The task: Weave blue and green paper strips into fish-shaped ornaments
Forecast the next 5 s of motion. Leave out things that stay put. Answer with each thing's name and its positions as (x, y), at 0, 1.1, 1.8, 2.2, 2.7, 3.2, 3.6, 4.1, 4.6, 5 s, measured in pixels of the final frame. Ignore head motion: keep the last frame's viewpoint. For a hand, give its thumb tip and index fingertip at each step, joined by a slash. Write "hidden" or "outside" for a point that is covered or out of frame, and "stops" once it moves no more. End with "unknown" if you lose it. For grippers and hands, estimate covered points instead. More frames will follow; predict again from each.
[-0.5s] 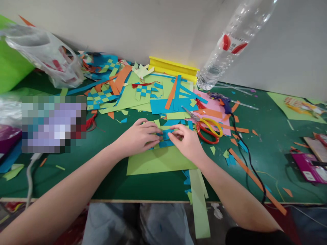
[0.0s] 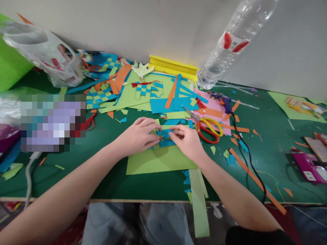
blue and green woven paper piece: (163, 135) (162, 121) (162, 135) (161, 138) (161, 137) stops
left hand: (159, 141)/(158, 141) (153, 126)/(151, 118) (153, 132)/(158, 134) (154, 137)/(157, 136) (156, 139)/(156, 139) (157, 139)/(158, 140) (162, 151)/(158, 143) (158, 142)/(158, 141) (160, 138)/(162, 132) (156, 133)/(158, 133)
right hand: (170, 134)/(169, 132) (181, 126)/(181, 123) (173, 137)/(165, 141) (173, 143)/(165, 138) (160, 161)/(159, 145) (164, 142)/(163, 146) (165, 141)/(164, 144) (161, 155)/(164, 139) (162, 140)/(163, 138) (161, 137)/(161, 138)

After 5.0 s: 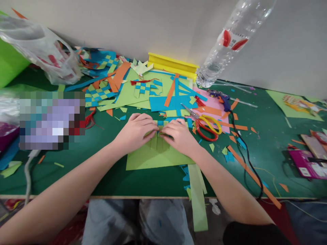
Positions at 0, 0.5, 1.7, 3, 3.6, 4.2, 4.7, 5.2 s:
blue and green woven paper piece: (160, 133) (159, 133) (160, 133) (160, 131) (162, 130) (160, 130) (160, 126) (166, 120)
left hand: (156, 130)/(158, 130) (155, 134)/(155, 136) (155, 133)/(155, 134) (153, 132)/(157, 136) (156, 130)/(160, 129) (150, 123)/(153, 121) (152, 120)/(152, 114) (152, 119)/(152, 113)
right hand: (161, 135)/(160, 136) (160, 135)/(164, 137) (161, 132)/(164, 128) (164, 135)/(164, 139) (171, 128)/(168, 127) (161, 128)/(162, 124) (162, 123)/(162, 117) (168, 113)/(169, 106)

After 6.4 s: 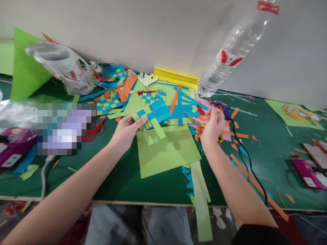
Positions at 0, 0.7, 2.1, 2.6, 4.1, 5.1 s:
blue and green woven paper piece: (152, 117) (162, 134) (162, 126) (164, 140) (164, 147) (162, 143)
left hand: (148, 117)/(147, 115) (155, 132)/(156, 124) (155, 125)/(153, 131) (161, 136)/(153, 144) (162, 139)/(160, 139) (160, 132)/(157, 135)
right hand: (215, 108)/(209, 114) (171, 136)/(167, 138) (182, 120)/(179, 114) (162, 140)/(160, 126) (165, 138)/(167, 137) (167, 134)/(167, 132)

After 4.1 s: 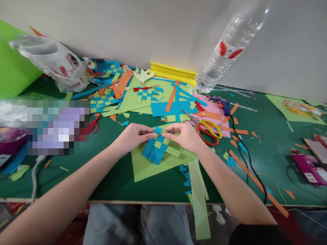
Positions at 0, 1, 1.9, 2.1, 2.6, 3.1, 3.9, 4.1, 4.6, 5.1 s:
left hand: (158, 137)/(157, 137) (156, 129)/(153, 133) (156, 133)/(154, 130) (156, 132)/(153, 131) (155, 134)/(152, 131) (157, 137)/(156, 133) (155, 136)/(152, 139) stops

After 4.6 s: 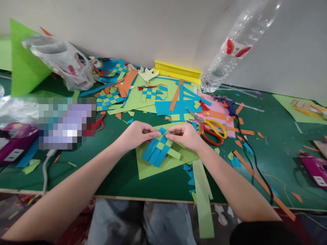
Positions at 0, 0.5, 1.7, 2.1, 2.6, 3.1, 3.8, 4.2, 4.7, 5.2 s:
blue and green woven paper piece: (160, 146) (160, 145) (160, 144) (160, 145) (159, 125) (158, 120) (157, 123) stops
left hand: (162, 135)/(157, 139) (162, 133)/(156, 139) (162, 133)/(161, 128) (163, 137)/(162, 131) (153, 119)/(149, 117) (152, 118)/(145, 115) (159, 128)/(157, 124) stops
right hand: (166, 138)/(165, 134) (165, 137)/(165, 134) (165, 136)/(166, 131) (165, 134)/(165, 131) (189, 114)/(187, 113) (165, 135)/(165, 130) (168, 130)/(168, 129) (169, 128)/(173, 133) (167, 130)/(170, 132) (168, 130)/(168, 135)

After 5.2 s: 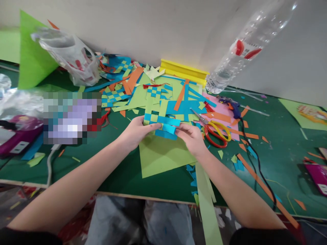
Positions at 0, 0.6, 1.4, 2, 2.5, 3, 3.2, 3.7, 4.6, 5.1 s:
blue and green woven paper piece: (161, 121) (164, 127) (165, 127) (165, 129) (167, 130) (168, 131) (167, 130) (168, 128) stops
left hand: (163, 125)/(160, 121) (169, 135)/(162, 131) (168, 136)/(162, 130) (168, 135)/(165, 127) (168, 137)/(162, 128) (169, 138)/(162, 127) (170, 137)/(163, 128) (167, 128)/(167, 128) (167, 134)/(164, 128) (168, 134)/(165, 128)
right hand: (173, 130)/(173, 135) (168, 139)/(171, 133) (169, 145)/(172, 138) (170, 145)/(173, 139) (169, 146)/(172, 138) (168, 146)/(172, 137) (168, 142)/(172, 135) (169, 136)/(171, 132) stops

